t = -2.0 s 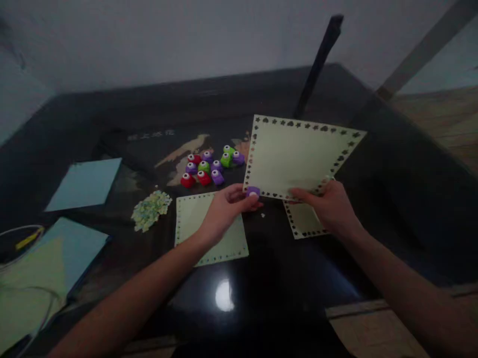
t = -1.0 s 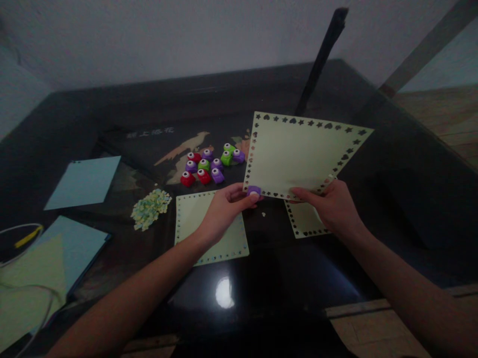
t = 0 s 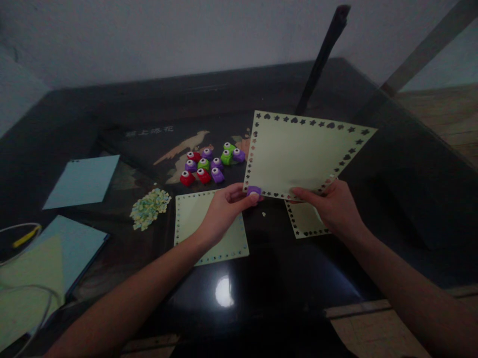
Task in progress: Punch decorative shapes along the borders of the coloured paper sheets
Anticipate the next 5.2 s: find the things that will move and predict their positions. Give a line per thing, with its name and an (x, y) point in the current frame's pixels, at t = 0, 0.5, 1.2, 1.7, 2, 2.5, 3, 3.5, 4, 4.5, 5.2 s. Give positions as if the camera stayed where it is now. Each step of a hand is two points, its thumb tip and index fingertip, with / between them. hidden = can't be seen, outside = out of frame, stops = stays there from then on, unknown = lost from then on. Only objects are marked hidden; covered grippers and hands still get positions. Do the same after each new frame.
left hand: (260, 194)/(260, 190) (260, 195)/(260, 189) (259, 196)/(259, 188) (258, 195)/(258, 188) (258, 195)/(258, 189) (258, 195)/(258, 190) (259, 196)/(258, 190) (259, 196)/(259, 190) (261, 197)/(261, 195) (264, 198)/(262, 192) (266, 204)/(262, 194)

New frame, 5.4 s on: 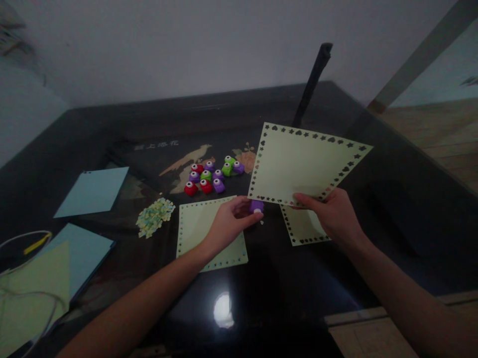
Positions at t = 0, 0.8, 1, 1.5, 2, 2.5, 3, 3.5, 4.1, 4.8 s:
light green punched paper sheet: (300, 166) (313, 156) (316, 155) (316, 155) (330, 147) (416, 116) (405, 120) (405, 120) (321, 164) (326, 188)
purple craft punch: (257, 207) (256, 212) (254, 213) (260, 221) (256, 220) (273, 175) (281, 165) (288, 157) stops
left hand: (264, 215)/(260, 204) (253, 203)/(268, 212) (251, 203)/(268, 216) (263, 222)/(259, 215) (258, 222)/(258, 215) (280, 175)/(279, 174) (290, 156)/(294, 153) unknown
right hand: (293, 196)/(292, 188) (302, 192)/(304, 183) (303, 191)/(305, 182) (303, 192)/(305, 184) (313, 184)/(313, 177) (371, 159)/(371, 159) (367, 160)/(362, 163) (368, 162)/(362, 166) (330, 179)/(324, 174) (343, 174)/(344, 168)

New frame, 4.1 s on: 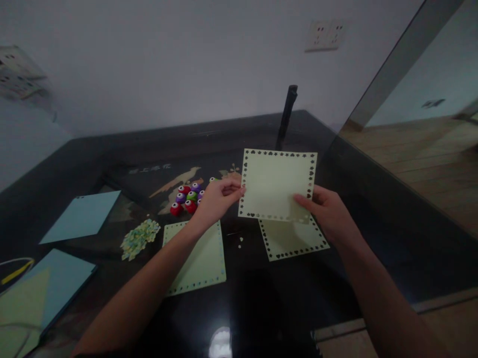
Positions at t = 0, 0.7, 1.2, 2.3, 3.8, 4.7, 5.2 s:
light green punched paper sheet: (278, 185) (289, 204) (290, 225) (289, 225) (285, 227) stops
left hand: (246, 191)/(245, 192) (261, 217)/(263, 214) (266, 234)/(269, 229) (266, 237)/(270, 229) (173, 231)/(176, 222) (180, 240)/(180, 226) (173, 230)/(172, 228)
right hand: (292, 197)/(290, 192) (307, 191)/(308, 186) (303, 207)/(304, 207) (302, 207)/(303, 209) (242, 209)/(243, 210) (218, 230)/(217, 220) (207, 221)/(215, 222)

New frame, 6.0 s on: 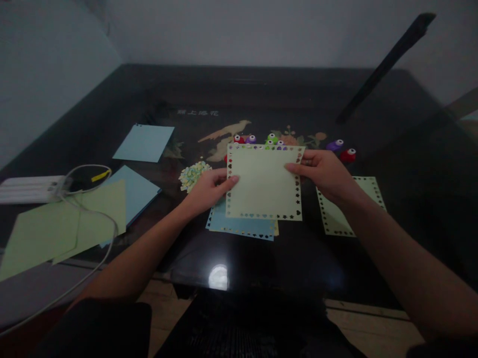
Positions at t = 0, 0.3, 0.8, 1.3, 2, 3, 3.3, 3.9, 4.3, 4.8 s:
light green punched paper sheet: (264, 182) (264, 178) (266, 179) (267, 182) (252, 165) (274, 153) (276, 159) (270, 159) (272, 157) (266, 160)
purple craft punch: (281, 144) hidden hidden hidden (286, 146) (324, 187) (320, 195) (314, 201) (313, 203) (307, 208)
left hand: (239, 178)/(240, 182) (239, 180)/(238, 188) (242, 185)/(239, 190) (246, 200)/(235, 210) (241, 189)/(232, 201) (276, 188)/(275, 199) (287, 192)/(285, 203) (282, 196)/(284, 208) (283, 198)/(284, 210) (287, 207)/(282, 225)
right hand: (283, 168)/(280, 163) (283, 169)/(281, 165) (283, 171)/(284, 170) (285, 168)/(283, 168) (291, 144)/(287, 154) (318, 196)/(315, 177) (322, 198)/(313, 183) (316, 202)/(309, 193) (313, 204)/(309, 194) (306, 212)/(304, 198)

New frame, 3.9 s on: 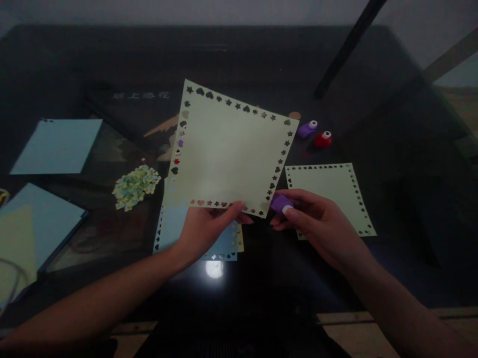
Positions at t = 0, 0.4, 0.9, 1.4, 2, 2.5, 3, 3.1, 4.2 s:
light green punched paper sheet: (226, 155) (229, 152) (223, 156) (218, 158) (216, 162) (217, 164) (217, 165) (217, 166) hidden
purple craft punch: (282, 205) (282, 206) (275, 214) (272, 216) stops
left hand: (243, 204)/(247, 218) (245, 205)/(247, 219) (251, 215)/(247, 236) (245, 223)/(240, 231) (254, 219)/(247, 225) unknown
right hand: (281, 211)/(274, 196) (278, 213)/(275, 197) (270, 224)/(269, 204) (266, 231)/(267, 211) (264, 230)/(265, 215) stops

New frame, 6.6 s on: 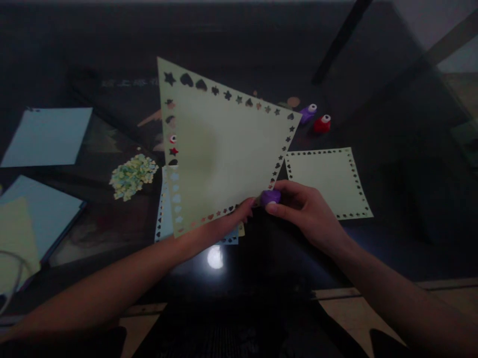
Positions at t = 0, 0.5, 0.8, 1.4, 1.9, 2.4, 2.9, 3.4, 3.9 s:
light green punched paper sheet: (220, 150) (224, 145) (220, 145) (214, 143) (210, 142) (210, 142) (211, 144) (217, 146) (217, 149)
purple craft punch: (270, 199) (274, 198) (278, 195) (291, 187) (282, 193) (284, 193) (278, 196) (310, 172) (309, 168)
left hand: (254, 201)/(246, 219) (248, 195)/(246, 218) (247, 193)/(246, 216) (246, 191)/(245, 215) (245, 188)/(245, 213) (245, 189)/(244, 213) (246, 189)/(245, 213) (245, 186)/(246, 214) (241, 187)/(246, 210)
right hand: (264, 209)/(266, 194) (268, 208)/(266, 191) (275, 199)/(268, 187) (301, 170)/(272, 188) (288, 183)/(273, 193) (287, 185)/(274, 194) (281, 190)/(271, 196) (315, 168)/(301, 156) (302, 176)/(300, 157)

